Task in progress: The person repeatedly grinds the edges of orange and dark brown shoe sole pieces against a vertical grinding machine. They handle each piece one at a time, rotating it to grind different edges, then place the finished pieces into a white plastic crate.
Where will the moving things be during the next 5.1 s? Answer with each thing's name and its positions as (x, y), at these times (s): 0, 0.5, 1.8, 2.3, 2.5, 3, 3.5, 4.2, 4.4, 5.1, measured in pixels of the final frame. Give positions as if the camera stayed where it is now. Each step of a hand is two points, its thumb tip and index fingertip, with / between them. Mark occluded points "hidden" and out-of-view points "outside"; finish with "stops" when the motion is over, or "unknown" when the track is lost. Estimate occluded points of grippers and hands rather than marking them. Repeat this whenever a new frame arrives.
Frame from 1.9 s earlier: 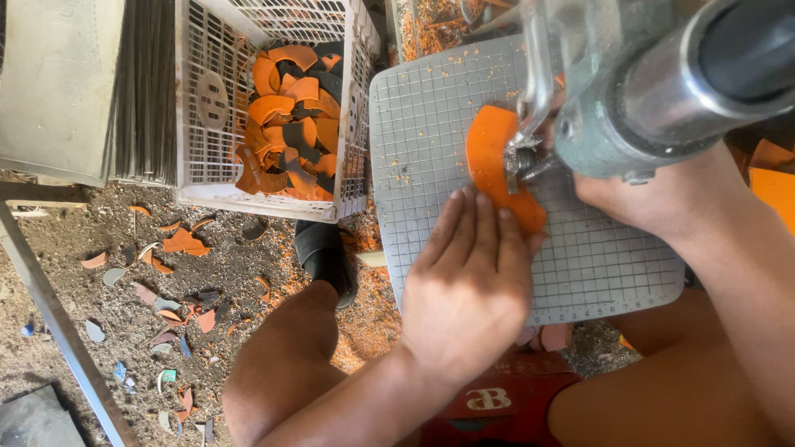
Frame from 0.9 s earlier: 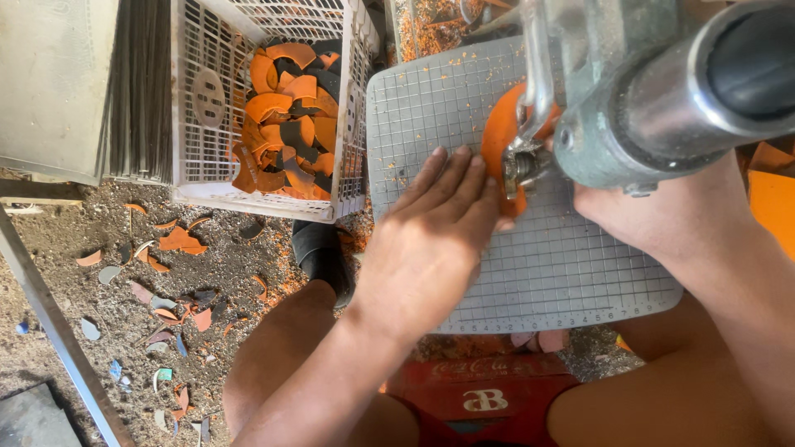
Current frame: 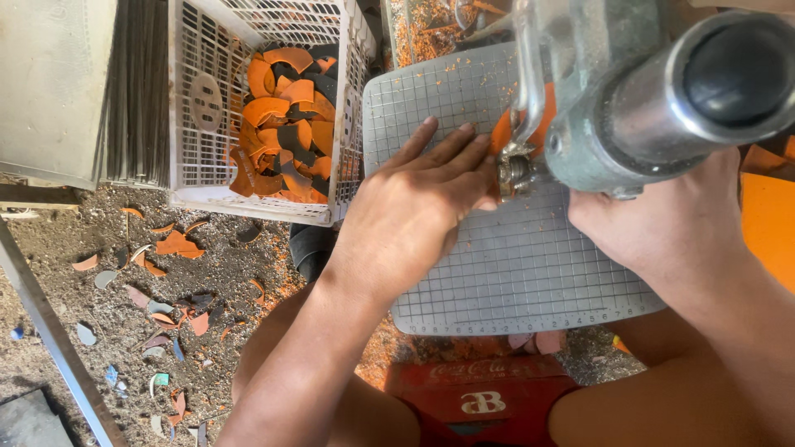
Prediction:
orange sole piece: (509, 128) (513, 98) (313, 198) stops
dark brown sole piece: hidden hidden hidden (559, 267) (545, 247) (548, 232) (544, 229) (538, 226) (534, 226) (532, 228)
left hand: (470, 194)/(490, 170) (466, 153)/(480, 126) (274, 207)/(250, 173) (500, 334)/(493, 293) (509, 324)/(496, 279) (530, 327)/(506, 255) (524, 319)/(502, 253) (548, 322)/(498, 244) (542, 308)/(491, 230) (529, 290)/(475, 205)
right hand: (577, 168)/(588, 149) (575, 149)/(589, 141) (478, 315)/(461, 286) (585, 286)/(586, 230) (593, 308)/(579, 248) (602, 288)/(583, 245) (600, 284)/(581, 238) (568, 284)/(569, 242) (560, 282)/(564, 243) (591, 282)/(581, 244)

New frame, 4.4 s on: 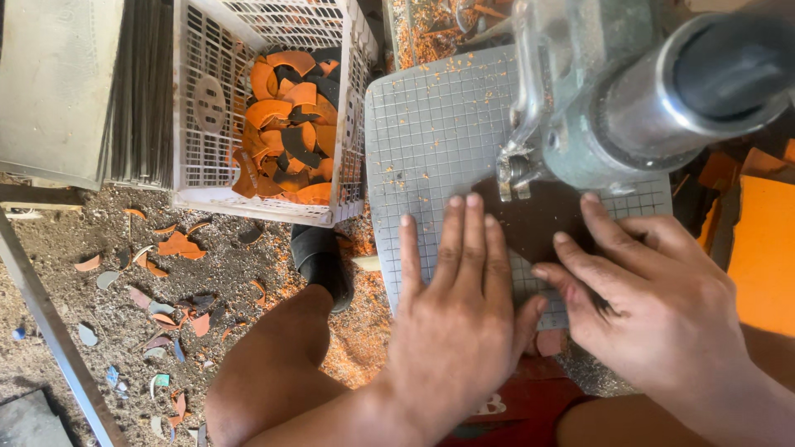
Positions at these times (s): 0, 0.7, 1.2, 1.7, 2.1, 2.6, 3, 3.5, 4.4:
dark brown sole piece: (532, 220) (527, 221) (518, 216) (513, 206) (503, 199) (499, 187) (495, 180) (493, 167) (493, 142)
left hand: (538, 301)/(489, 224) (526, 283)/(472, 198) (508, 266)/(469, 171) (491, 250)/(473, 151) (474, 277)/(482, 234) (514, 254)/(477, 220) (511, 240)/(476, 210) (506, 224)/(473, 191) (491, 193)/(471, 163)
right hand: (557, 277)/(561, 237) (588, 277)/(578, 238) (550, 263)/(560, 238) (528, 256)/(544, 236) (521, 242)/(545, 225) (550, 214)/(551, 178) (546, 211)/(567, 171) (546, 194)/(553, 169) (539, 183)/(563, 167)

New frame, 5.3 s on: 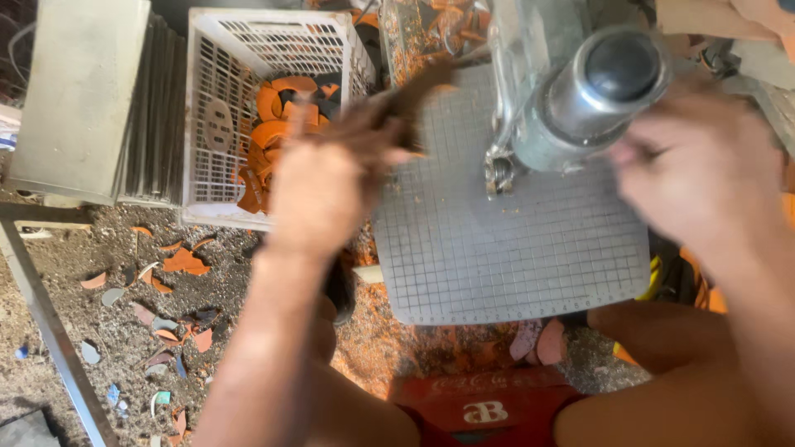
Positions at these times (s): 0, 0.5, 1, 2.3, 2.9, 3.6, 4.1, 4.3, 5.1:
dark brown sole piece: (412, 96) (282, 170) stops
orange sole piece: hidden hidden hidden (521, 227) (522, 218) (522, 220) (518, 214) (515, 211) (508, 204)
left hand: (402, 147)/(396, 125) (240, 176)/(237, 153) (270, 189)/(257, 164) (505, 300)/(481, 239) (518, 290)/(489, 227) (503, 272)/(486, 221) (494, 258)/(478, 210) (487, 253)/(474, 205) (518, 263)/(473, 213)
right hand: (608, 154)/(606, 154) (532, 233)/(530, 229) (507, 279)/(502, 272) (586, 283)/(560, 244) (590, 273)/(559, 236) (583, 271)/(556, 232) (556, 274)/(543, 235) (541, 275)/(537, 232) (566, 233)/(541, 223)

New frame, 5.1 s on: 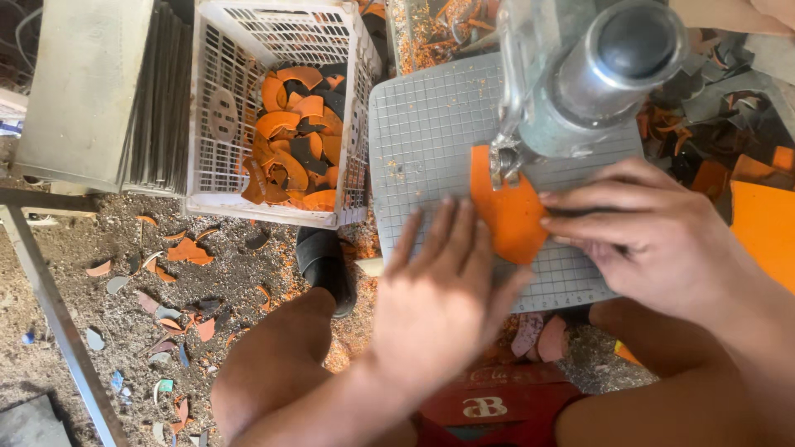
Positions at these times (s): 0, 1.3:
orange sole piece: (511, 209) (498, 195)
left hand: (519, 266)/(476, 216) (501, 247)/(473, 200)
right hand: (567, 239)/(543, 228) (522, 244)/(564, 216)

